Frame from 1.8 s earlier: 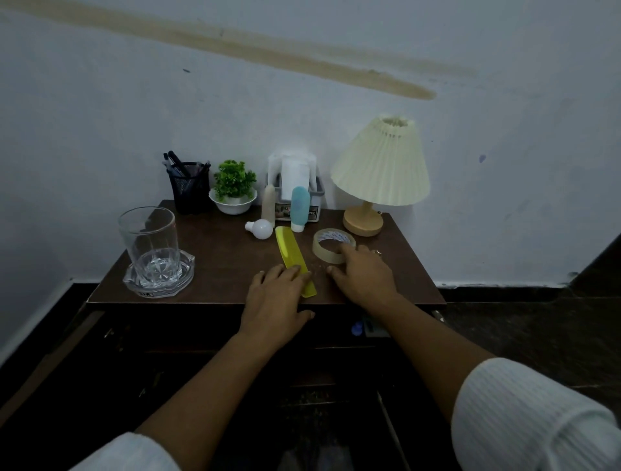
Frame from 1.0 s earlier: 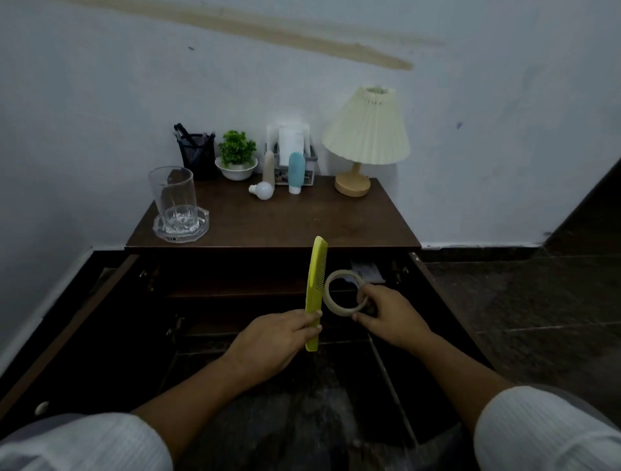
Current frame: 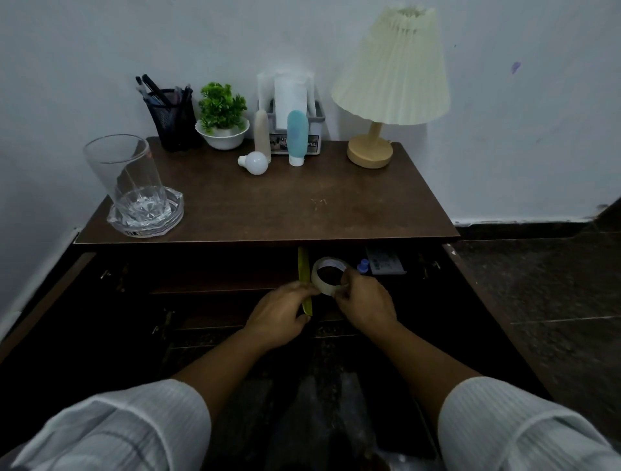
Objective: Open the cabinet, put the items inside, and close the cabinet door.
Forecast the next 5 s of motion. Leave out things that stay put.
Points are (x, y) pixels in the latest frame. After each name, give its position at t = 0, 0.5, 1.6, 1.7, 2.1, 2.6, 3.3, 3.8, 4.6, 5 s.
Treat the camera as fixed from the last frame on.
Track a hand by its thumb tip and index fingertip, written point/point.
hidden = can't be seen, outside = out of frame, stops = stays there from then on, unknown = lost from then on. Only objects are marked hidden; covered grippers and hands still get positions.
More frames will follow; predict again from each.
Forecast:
yellow comb: (305, 280) (306, 262) (305, 268) stops
roll of tape: (331, 275) (335, 265) stops
beige squeeze bottle: (262, 134) (262, 134) (262, 134) (262, 134) (262, 134) (262, 134) (262, 135) (284, 152) (259, 269) (265, 260)
blue squeeze bottle: (297, 137) (297, 137) (297, 137) (297, 137) (297, 137) (297, 137) (293, 135) (309, 160) (297, 271) (288, 260)
left hand: (308, 314)/(319, 285) (317, 303)/(313, 274) (323, 306)/(315, 275) (321, 311)/(313, 279) (301, 289)/(300, 267) (261, 194)/(258, 179) (269, 130)/(255, 126) (287, 155)/(281, 143) (260, 270)/(256, 263) (269, 259)/(256, 260)
right hand: (340, 291)/(345, 285) (339, 288)/(343, 272) (332, 313)/(333, 276) (336, 314)/(335, 280) (327, 281)/(325, 275) (296, 184)/(306, 170) (290, 138)/(302, 134) (308, 169)/(313, 155) (300, 275)/(303, 260) (289, 259)/(297, 265)

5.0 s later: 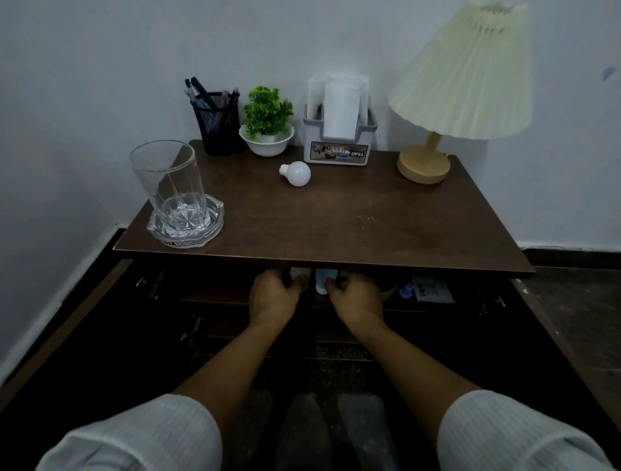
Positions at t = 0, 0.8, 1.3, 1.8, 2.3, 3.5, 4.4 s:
white light bulb: (296, 173) (296, 173) (296, 173) (296, 173) (302, 197) (264, 291) (282, 273)
left hand: (305, 276)/(291, 276) (311, 294)/(283, 286) (285, 270)/(292, 269) (289, 197)/(288, 168) (287, 229)/(293, 196) (237, 299)/(237, 284) (238, 318)/(233, 292)
right hand: (326, 278)/(333, 284) (329, 296)/(342, 288) (324, 268)/(330, 262) (309, 198)/(314, 168) (308, 213)/(307, 188) (267, 302)/(264, 285) (281, 323)/(267, 279)

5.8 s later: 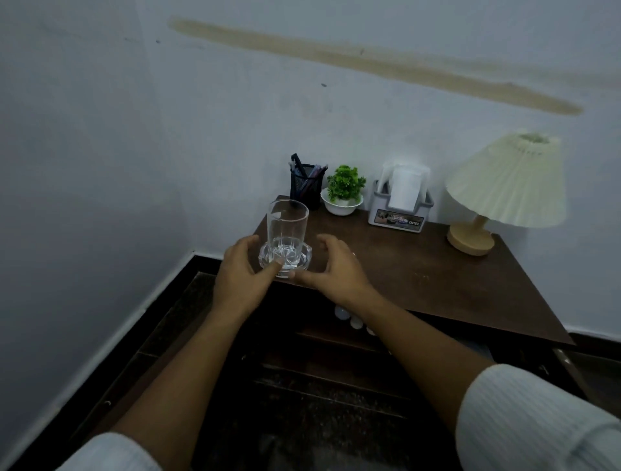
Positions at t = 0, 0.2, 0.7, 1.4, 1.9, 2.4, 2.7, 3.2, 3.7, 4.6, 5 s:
clear drinking glass with coaster: (286, 239) (287, 238) (294, 247) (316, 357) (303, 322) (300, 311) (300, 311) (301, 305) stops
dark wooden cabinet door: (160, 374) (160, 374) (160, 374) (160, 374) (160, 374) (160, 374) (160, 374) (160, 374) (160, 374) (190, 376) (216, 413)
left hand: (283, 257)/(265, 240) (302, 250)/(280, 223) (311, 263)/(291, 234) (332, 384)/(314, 339) (316, 340)/(300, 309) (310, 320)/(294, 298) (308, 323)/(281, 305) (285, 324)/(266, 307) (283, 326)/(272, 308) (110, 405)/(134, 394) (182, 433)/(189, 431)
right hand: (289, 273)/(315, 238) (277, 275)/(292, 242) (284, 291)/(300, 256) (304, 413)/(322, 353) (294, 362)/(308, 323) (316, 337)/(321, 318) (320, 340)/(322, 326) (313, 331)/(316, 317) (308, 333)/(312, 314) (165, 440)/(167, 418) (195, 459)/(206, 447)

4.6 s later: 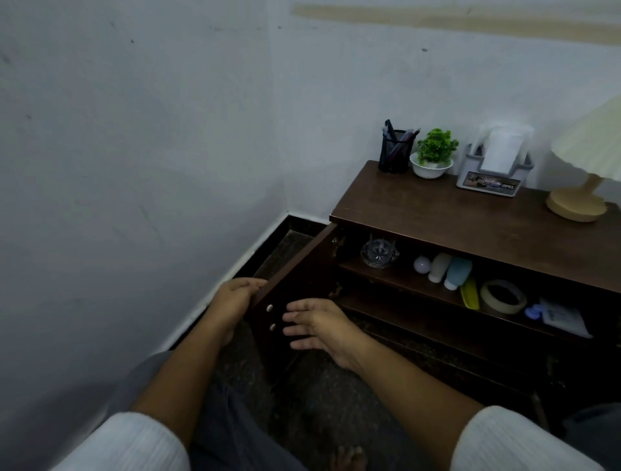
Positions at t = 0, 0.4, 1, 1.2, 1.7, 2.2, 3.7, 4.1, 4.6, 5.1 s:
dark wooden cabinet door: (296, 291) (317, 315) (370, 296) (375, 288) (375, 280) (385, 281) stops
dark wooden cabinet door: outside outside outside outside outside outside (550, 365) (531, 339) (508, 331) (508, 331)
left hand: (255, 289)/(270, 284) (301, 313)/(305, 314) (407, 304)/(414, 304) (424, 293)/(429, 287) (437, 281)/(443, 268) (567, 342)/(584, 340) (494, 333)/(506, 341) (465, 299)/(462, 289) (484, 272)/(491, 265) (474, 199)/(467, 186)
right hand: (290, 315)/(288, 306) (313, 326)/(315, 327) (445, 296)/(435, 304) (468, 289)/(456, 286) (472, 287)/(463, 276) (606, 321)/(594, 314) (523, 362)/(515, 362) (489, 311)/(485, 304) (492, 268)/(489, 275) (505, 197)/(512, 188)

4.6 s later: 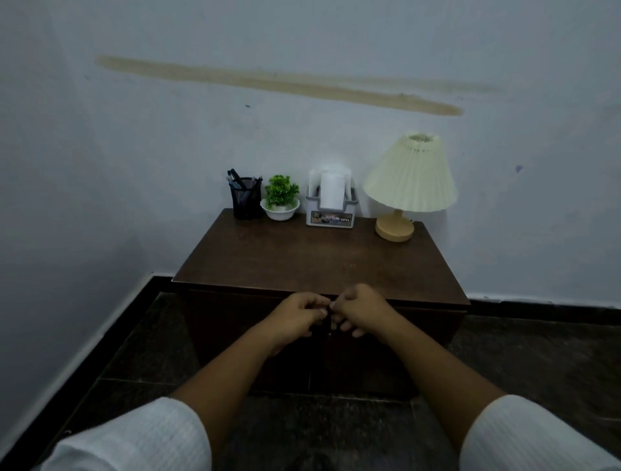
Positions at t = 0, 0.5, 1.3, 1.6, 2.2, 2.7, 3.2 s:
left hand: (325, 310)/(332, 301) (311, 239)/(306, 226) (326, 225)/(309, 209) (313, 233)/(304, 216) (269, 222)/(261, 200) (265, 220)/(264, 204) (238, 214)/(235, 200)
right hand: (333, 303)/(333, 311) (335, 233)/(342, 223) (339, 228)/(353, 213) (333, 230)/(345, 216) (281, 228)/(289, 210) (292, 225)/(296, 214) (247, 228)/(256, 207)

